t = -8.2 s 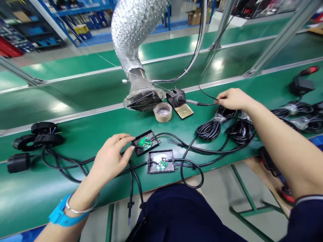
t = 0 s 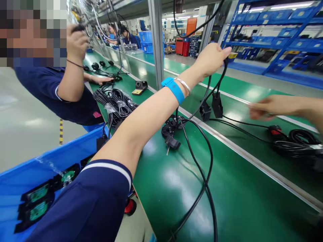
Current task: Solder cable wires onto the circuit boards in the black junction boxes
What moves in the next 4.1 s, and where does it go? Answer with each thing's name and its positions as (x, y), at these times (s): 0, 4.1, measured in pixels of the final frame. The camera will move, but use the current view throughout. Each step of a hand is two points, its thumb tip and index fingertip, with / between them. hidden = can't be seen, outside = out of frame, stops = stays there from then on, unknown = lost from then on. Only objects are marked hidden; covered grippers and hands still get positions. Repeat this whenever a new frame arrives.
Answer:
left hand: (227, 50)/(220, 58) (50, 227)/(51, 241)
right hand: (244, 98)/(237, 109) (113, 218)/(114, 202)

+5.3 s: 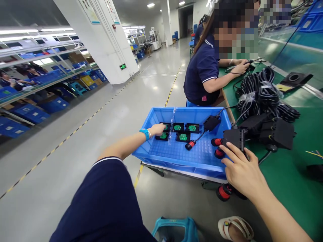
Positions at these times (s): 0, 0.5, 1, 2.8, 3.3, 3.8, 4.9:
black junction box with circuit board: (166, 127) (166, 121) (168, 112) hidden hidden hidden hidden
black junction box with circuit board: (162, 136) (163, 133) (164, 129) hidden hidden hidden hidden
right hand: (228, 163)/(222, 164) (234, 171)/(230, 160) unknown

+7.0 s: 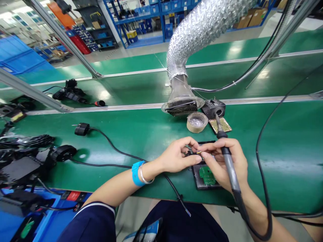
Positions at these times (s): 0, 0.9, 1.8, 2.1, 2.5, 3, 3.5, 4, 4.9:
soldering iron: (226, 155) (224, 158) (229, 166) (237, 168) (233, 165) (225, 154) (224, 154) (236, 155) (242, 170)
black cable with round socket: (121, 166) (116, 170) (121, 180) (113, 184) (112, 184) (134, 165) (142, 159) (148, 158) (141, 157)
left hand: (205, 161)/(198, 152) (201, 159)/(198, 156) (207, 148)/(202, 151) (206, 153)/(199, 158) (201, 168)/(199, 161) (203, 152)/(202, 155) (204, 152)/(204, 156) (207, 159)/(211, 154) (200, 151)/(198, 154)
right hand: (203, 155)/(214, 147) (201, 156)/(212, 145) (200, 157)/(215, 157) (207, 159)/(223, 154) (211, 160)/(219, 155) (216, 152)/(213, 147) (216, 153)/(213, 149) (219, 154)/(222, 148) (234, 171)/(229, 160)

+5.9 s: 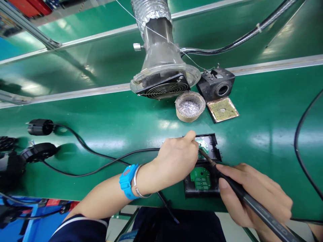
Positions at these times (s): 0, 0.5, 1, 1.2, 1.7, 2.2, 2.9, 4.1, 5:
soldering iron: (240, 191) (238, 189) (234, 192) (235, 193) (237, 192) (247, 196) (231, 176) (263, 191) (253, 196)
right hand: (224, 180)/(220, 169) (223, 178)/(218, 167) (221, 178)/(216, 171) (227, 184)/(222, 176) (224, 180)/(219, 171) (234, 185)/(233, 175) (214, 164)/(212, 153) (240, 180)/(238, 164) (232, 183)/(225, 170)

